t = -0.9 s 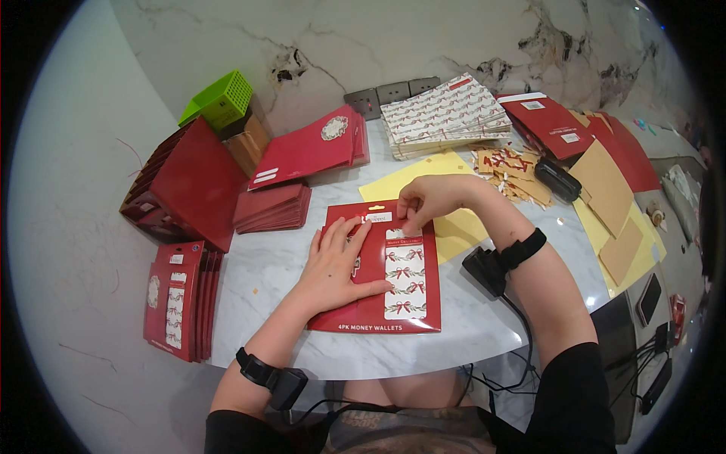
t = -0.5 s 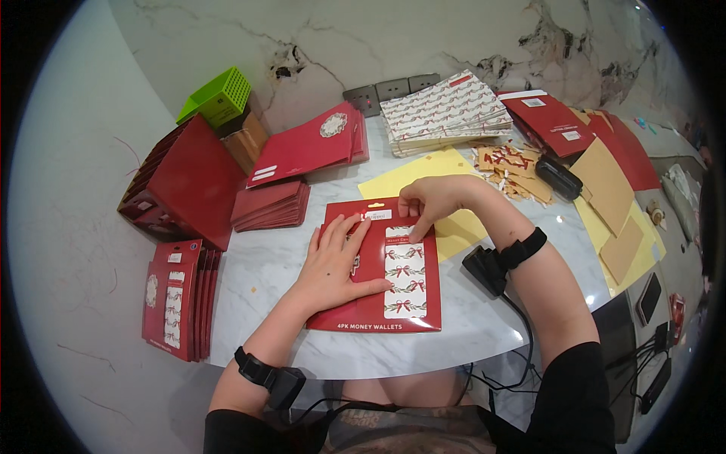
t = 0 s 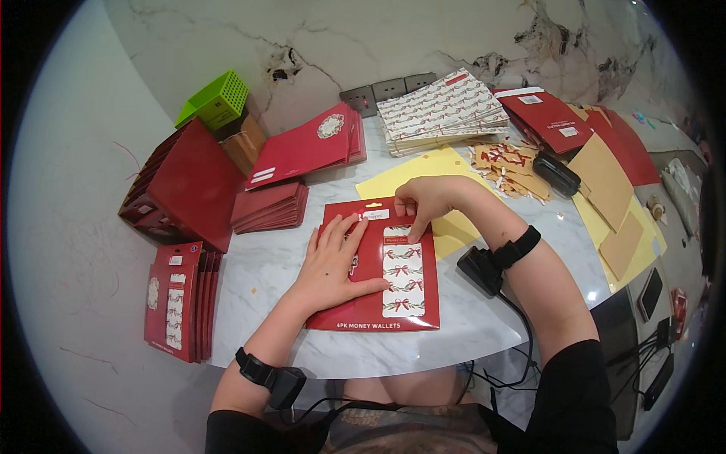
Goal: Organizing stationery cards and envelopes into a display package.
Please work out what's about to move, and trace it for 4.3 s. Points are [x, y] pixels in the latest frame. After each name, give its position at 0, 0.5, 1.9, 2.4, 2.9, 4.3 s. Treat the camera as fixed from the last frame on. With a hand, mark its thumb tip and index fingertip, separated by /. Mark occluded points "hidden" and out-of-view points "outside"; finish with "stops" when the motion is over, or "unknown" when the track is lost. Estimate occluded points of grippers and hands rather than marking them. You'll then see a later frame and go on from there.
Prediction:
red money wallets display package: [374, 266] [373, 266] [317, 216] [212, 260] [175, 300] [161, 302]
left hand: [383, 288]/[362, 219] [320, 221]/[313, 210] [261, 221]/[261, 200] [249, 210]/[280, 194] [278, 205]/[302, 200] [251, 218]/[263, 211]
right hand: [414, 246]/[407, 216] [405, 230]/[421, 207] [386, 213]/[365, 188] [240, 193]/[245, 185] [174, 290]/[185, 280] [624, 136]/[626, 126]

